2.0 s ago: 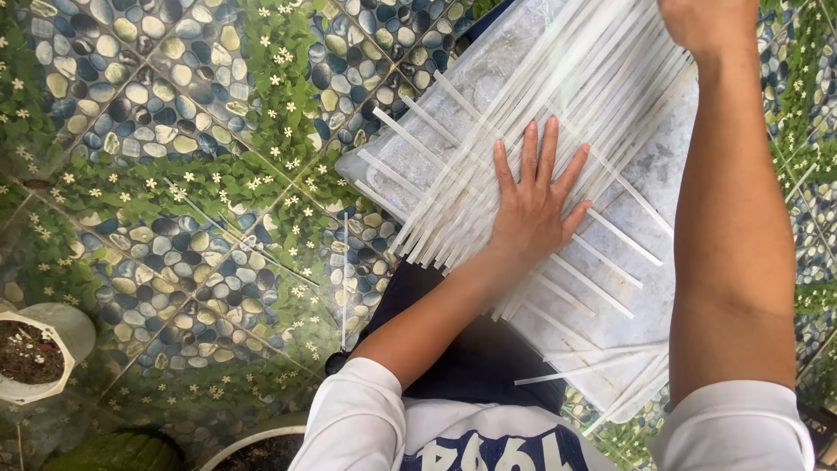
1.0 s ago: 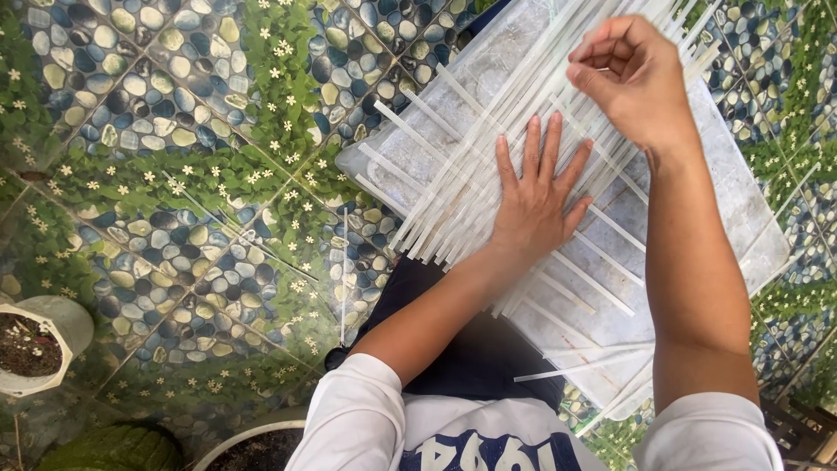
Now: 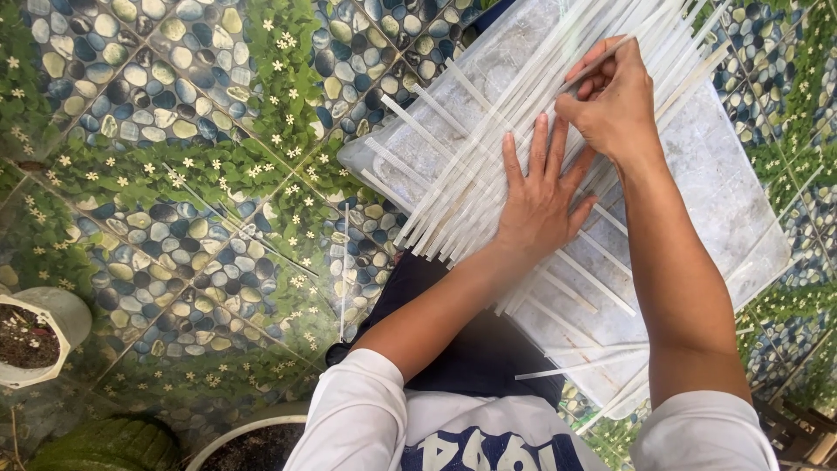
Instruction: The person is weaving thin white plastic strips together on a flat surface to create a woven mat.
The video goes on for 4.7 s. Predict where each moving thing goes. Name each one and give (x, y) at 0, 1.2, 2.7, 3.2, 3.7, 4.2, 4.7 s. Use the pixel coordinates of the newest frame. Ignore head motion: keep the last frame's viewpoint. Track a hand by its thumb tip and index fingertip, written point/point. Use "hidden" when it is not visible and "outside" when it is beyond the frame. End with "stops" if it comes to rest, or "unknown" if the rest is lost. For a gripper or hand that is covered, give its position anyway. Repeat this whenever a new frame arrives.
thin white plastic strip: (596, 145) (596, 145) (604, 156) (611, 153) (604, 161) (608, 155) (598, 153)
left hand: (595, 198)/(589, 140) (593, 198)/(593, 136) (604, 178)/(594, 114) (546, 149)/(527, 99) (541, 165)/(538, 116) (546, 171)/(530, 109) (547, 171)/(526, 111)
right hand: (565, 98)/(588, 62) (629, 135)/(642, 108) (580, 112)/(580, 90) (566, 108)/(565, 88) (563, 118)/(564, 108) (565, 119)/(564, 104) (557, 111)/(556, 105)

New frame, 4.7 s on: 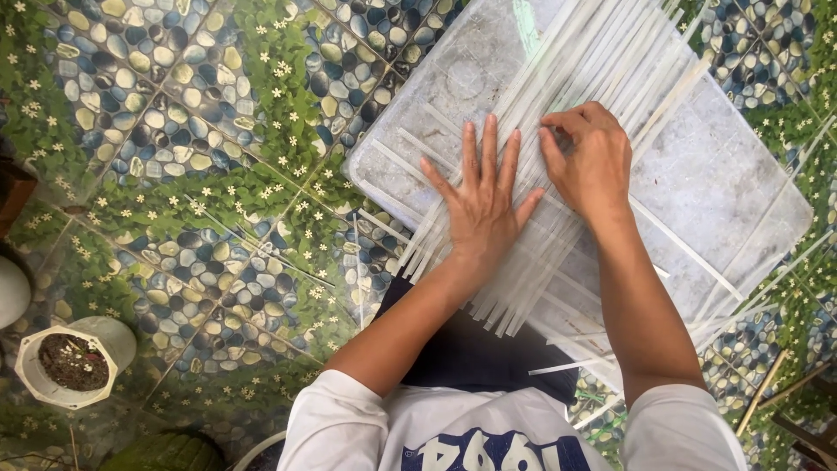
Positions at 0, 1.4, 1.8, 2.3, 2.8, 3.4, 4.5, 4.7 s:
right hand: (548, 131)/(547, 125) (542, 139)/(548, 138) (543, 140)/(544, 141) (651, 198)/(658, 175) (655, 220)/(656, 213) (650, 217)/(649, 210) (592, 41)/outside (597, 43)/outside

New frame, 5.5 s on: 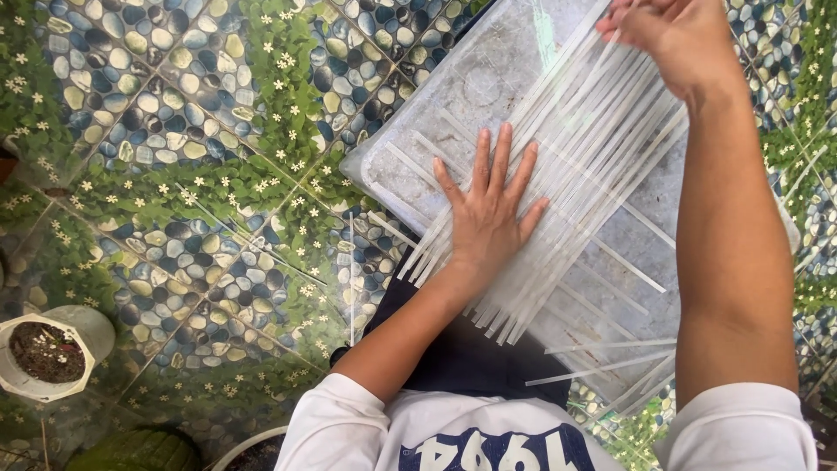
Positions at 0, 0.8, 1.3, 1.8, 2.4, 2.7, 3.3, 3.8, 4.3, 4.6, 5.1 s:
right hand: (618, 21)/(618, 4) (620, 50)/outside (628, 55)/(635, 18) (624, 40)/outside (662, 77)/(686, 56) (664, 75)/(675, 55) (638, 99)/(644, 84) (668, 267)/(680, 248) (681, 249)/(684, 242) (677, 246)/(681, 239) (658, 217)/(662, 210)

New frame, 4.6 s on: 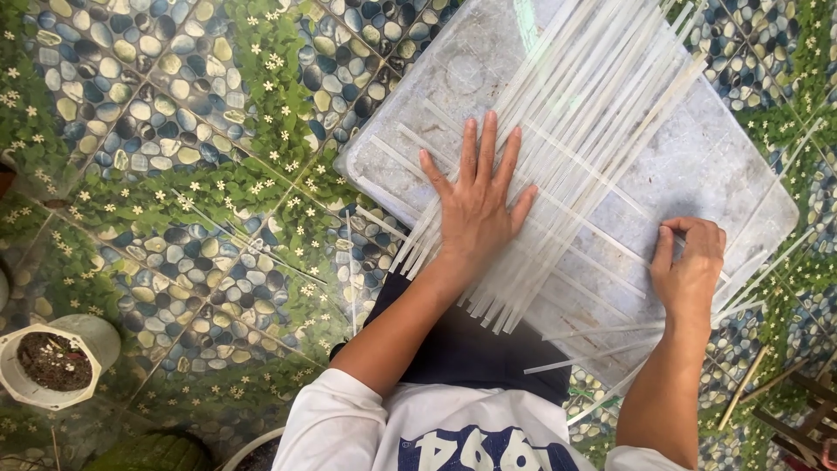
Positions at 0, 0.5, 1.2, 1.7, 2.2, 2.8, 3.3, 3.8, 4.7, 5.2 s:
right hand: (666, 233)/(669, 226) (644, 204)/(647, 197) (543, 136)/(542, 126) (657, 222)/(666, 204) (656, 226)/(659, 216) (655, 225)/(661, 214) (658, 223)/(663, 209) (660, 222)/(664, 207) (563, 131)/(560, 113) (591, 28)/outside

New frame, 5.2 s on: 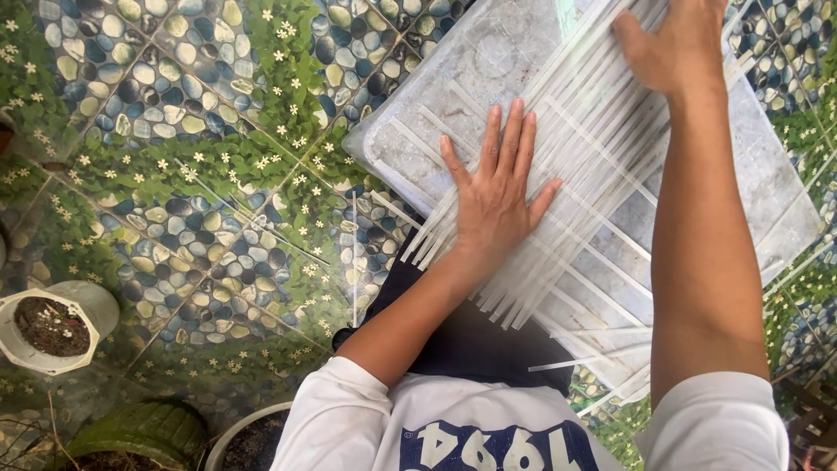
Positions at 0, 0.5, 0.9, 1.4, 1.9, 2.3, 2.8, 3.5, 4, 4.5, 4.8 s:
right hand: (626, 21)/outside (588, 71)/(579, 47) (558, 109)/(562, 80) (563, 101)/(571, 94) (558, 106)/(564, 100) (557, 108)/(561, 107) (565, 109)/(570, 110) (561, 100)/(565, 97) (561, 100)/(566, 95) (559, 104)/(559, 99) (579, 134)/(579, 122)

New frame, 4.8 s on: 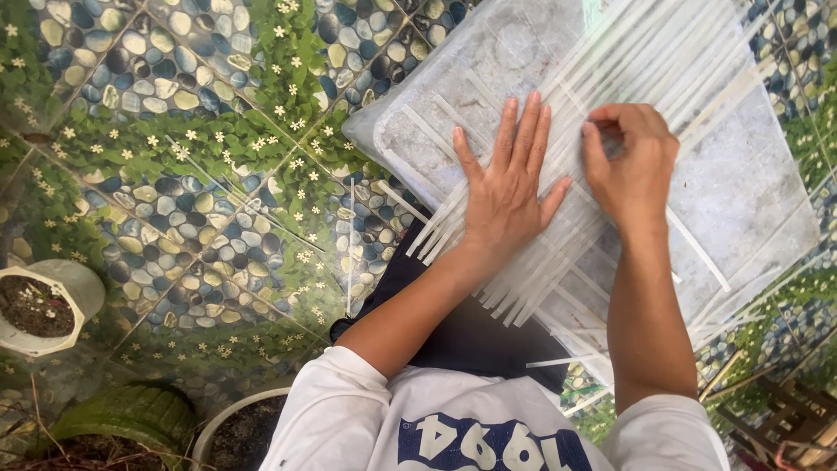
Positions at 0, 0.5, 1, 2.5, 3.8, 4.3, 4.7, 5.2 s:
thin white plastic strip: (611, 145) (612, 144) (613, 149) (624, 172) (633, 172) (644, 172) (642, 170) (641, 178)
left hand: (571, 177)/(544, 107) (570, 176)/(542, 106) (570, 175)/(543, 105) (562, 174)/(539, 106) (561, 166)/(541, 100) (566, 163)/(546, 96) (568, 162)/(547, 94) (568, 159)/(553, 92)
right hand: (594, 128)/(595, 116) (608, 156)/(616, 136) (660, 212)/(662, 196) (647, 197)/(655, 184) (585, 155)/(576, 121) (618, 149)/(622, 117) (623, 168)/(629, 132) (681, 211)/(695, 188)

